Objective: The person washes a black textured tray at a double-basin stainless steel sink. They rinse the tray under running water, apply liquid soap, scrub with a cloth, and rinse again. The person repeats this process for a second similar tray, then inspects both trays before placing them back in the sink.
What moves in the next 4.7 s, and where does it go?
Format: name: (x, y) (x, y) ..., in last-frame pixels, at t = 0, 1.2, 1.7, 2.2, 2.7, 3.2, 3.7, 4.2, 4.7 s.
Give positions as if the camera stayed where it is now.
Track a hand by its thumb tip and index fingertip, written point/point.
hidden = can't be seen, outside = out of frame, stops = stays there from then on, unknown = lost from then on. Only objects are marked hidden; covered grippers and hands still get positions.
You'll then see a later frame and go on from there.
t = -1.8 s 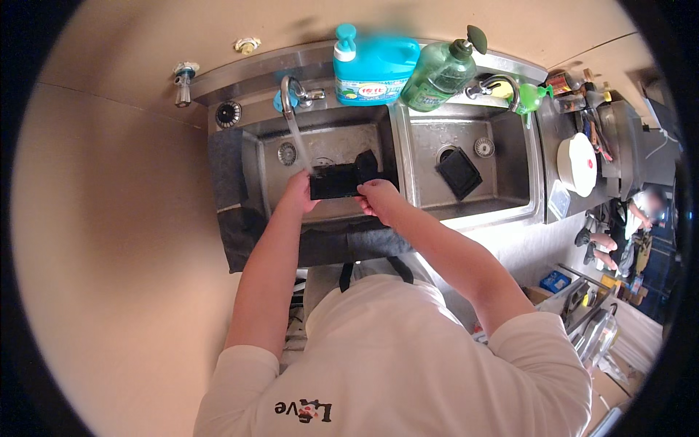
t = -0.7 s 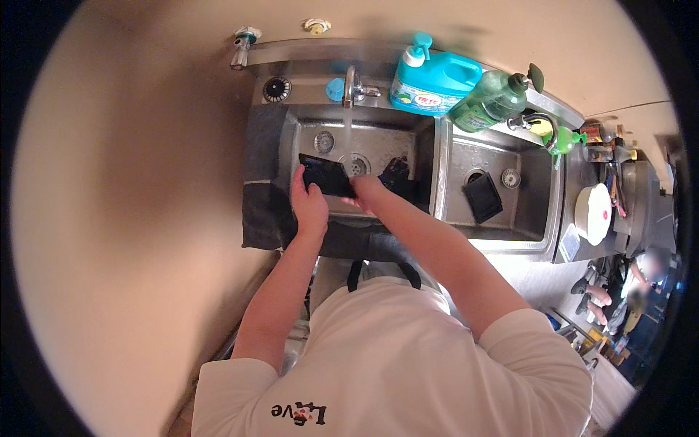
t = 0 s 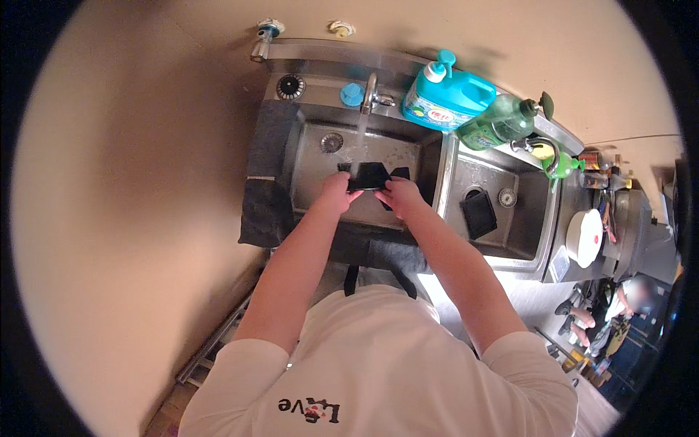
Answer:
black textured square tray: (366, 176) (372, 176) (381, 180) (362, 182) (371, 192) (368, 181) (354, 184) (381, 191) (381, 186)
left hand: (348, 172)/(350, 172) (353, 174)/(359, 170) (350, 156)/(362, 162) (362, 175)/(361, 169) (362, 168)/(356, 155) (354, 176)/(356, 172) (330, 178)/(336, 176) (376, 165)/(367, 166) (368, 163)/(368, 168)
right hand: (387, 183)/(385, 177) (393, 181)/(396, 178) (400, 190)/(406, 184) (367, 164)/(360, 171) (385, 175)/(378, 177) (373, 172)/(391, 162) (363, 174)/(372, 162) (382, 189)/(383, 189) (391, 183)/(390, 183)

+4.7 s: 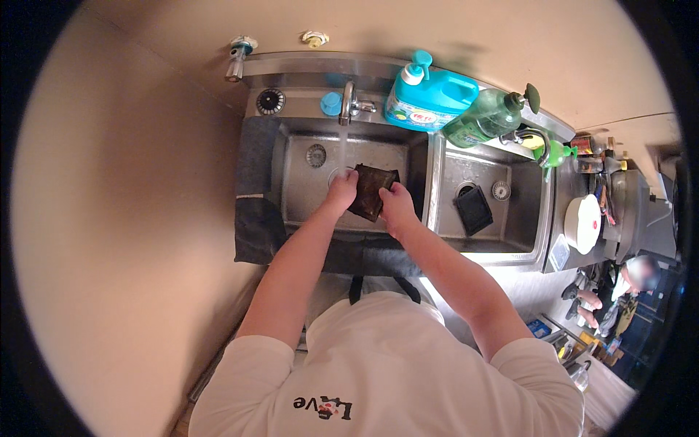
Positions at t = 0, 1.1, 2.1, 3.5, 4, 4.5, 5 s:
black textured square tray: (370, 192) (370, 191) (326, 179) (350, 188) (359, 181) stops
left hand: (355, 171)/(356, 174) (350, 176)/(348, 181) (325, 179)/(330, 179) (338, 176)/(348, 183) (344, 175)/(346, 173) (342, 177)/(342, 171) (347, 173)/(347, 164)
right hand: (379, 189)/(378, 188) (390, 184)/(393, 181) (329, 184)/(328, 174) (354, 197)/(356, 192) (366, 192)/(366, 184) (368, 114)/(367, 107) (376, 109)/(368, 116)

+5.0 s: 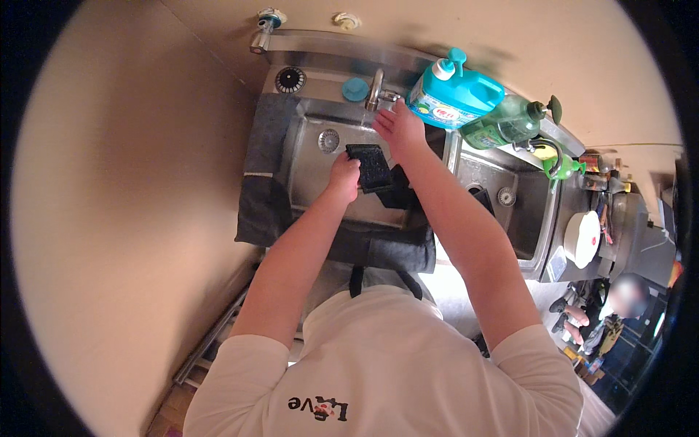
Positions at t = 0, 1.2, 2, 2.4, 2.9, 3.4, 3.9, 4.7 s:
black textured square tray: (370, 168) (375, 184) (351, 159) (311, 172) (336, 170) (418, 167) (436, 169) (440, 145)
left hand: (360, 161)/(361, 152) (359, 169)/(362, 162) (336, 158)/(334, 144) (296, 164)/(288, 148) (306, 167)/(296, 146) (375, 160)/(385, 134) (391, 157)/(404, 128) (381, 128)/(395, 98)
right hand: (399, 99)/(389, 106) (360, 141)/(361, 149) (382, 176)/(381, 173) (399, 178)/(394, 181) (401, 184)/(394, 178) (460, 191)/(450, 179) (475, 196)/(463, 184) (490, 190)/(477, 177)

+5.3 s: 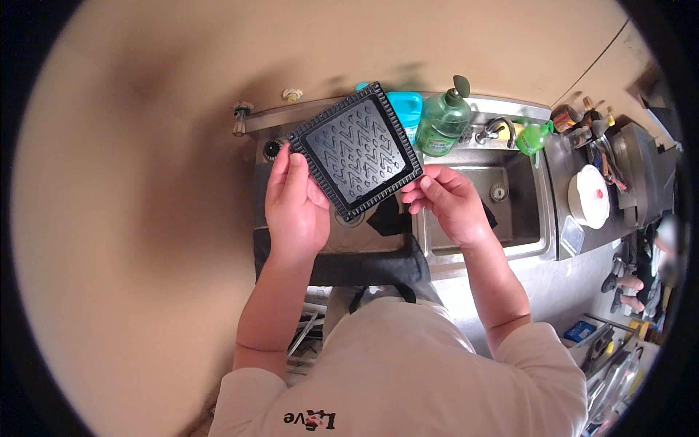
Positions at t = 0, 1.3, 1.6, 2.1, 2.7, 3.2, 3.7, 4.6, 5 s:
black textured square tray: (355, 151) (367, 142) (368, 143) (365, 143) (385, 154) (379, 154) (372, 166) (381, 186) (383, 190)
left hand: (295, 152)/(304, 134) (317, 144)/(323, 122) (325, 146)/(327, 123) (318, 146)/(323, 126) (353, 163)/(351, 139) (349, 164)/(345, 138) (317, 164)/(322, 139) (345, 180)/(343, 147) (350, 181)/(348, 148)
right hand: (425, 179)/(411, 174) (432, 171)/(419, 170) (430, 172)/(418, 170) (426, 176)/(415, 169) (405, 104)/(408, 113) (396, 104)/(402, 105) (440, 130)/(420, 136) (396, 168)/(382, 147) (391, 168)/(382, 148)

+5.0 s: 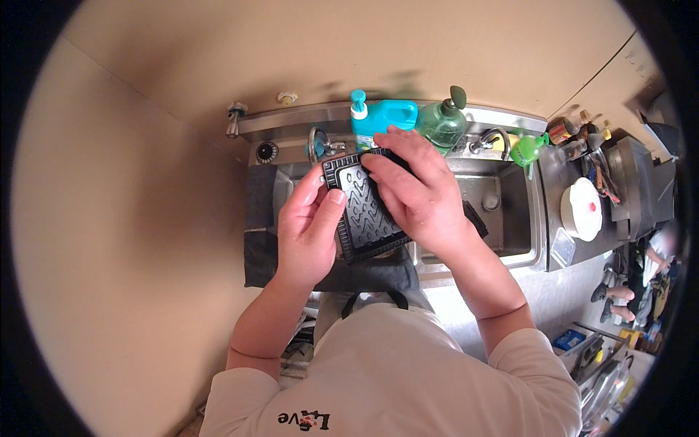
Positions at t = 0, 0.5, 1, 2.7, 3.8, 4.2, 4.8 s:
black textured square tray: (374, 202) (371, 206) (355, 207) (344, 212) (296, 201) (326, 204) (340, 207)
left hand: (340, 192)/(340, 158) (335, 190)/(339, 161) (310, 194)/(316, 167) (325, 200)/(328, 202) (254, 200)/(254, 182) (272, 198)/(280, 170) (291, 201)/(296, 170)
right hand: (382, 179)/(374, 161) (384, 170)/(385, 157) (406, 143)/(395, 149) (362, 184)/(362, 188) (365, 202)/(362, 203) (441, 229)/(448, 217) (416, 193)/(413, 181)

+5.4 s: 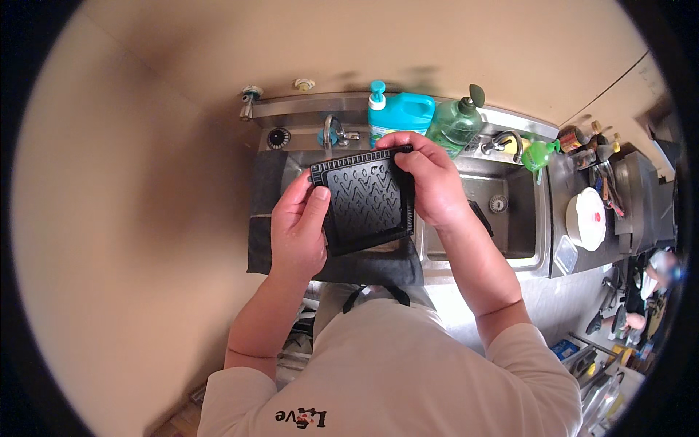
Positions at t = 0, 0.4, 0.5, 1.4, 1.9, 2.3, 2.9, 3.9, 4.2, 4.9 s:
black textured square tray: (365, 200) (355, 192) (354, 190) (336, 209) (328, 205) (326, 208) (326, 208) (299, 197) (310, 188) (361, 175)
left hand: (324, 187)/(331, 166) (308, 181)/(317, 162) (304, 181)/(313, 160) (315, 194)/(320, 192) (309, 190)/(312, 187) (308, 192)/(310, 188) (309, 194)/(309, 188) (271, 187)/(269, 176) (270, 177)/(272, 165) (330, 175)/(330, 154)
right hand: (398, 156)/(381, 145) (400, 133)/(370, 135) (407, 127)/(369, 131) (348, 181)/(347, 180) (341, 182)/(342, 181) (342, 185)/(342, 183) (337, 183)/(340, 182) (338, 175)/(337, 176) (358, 165)/(352, 168) (377, 133)/(372, 133)

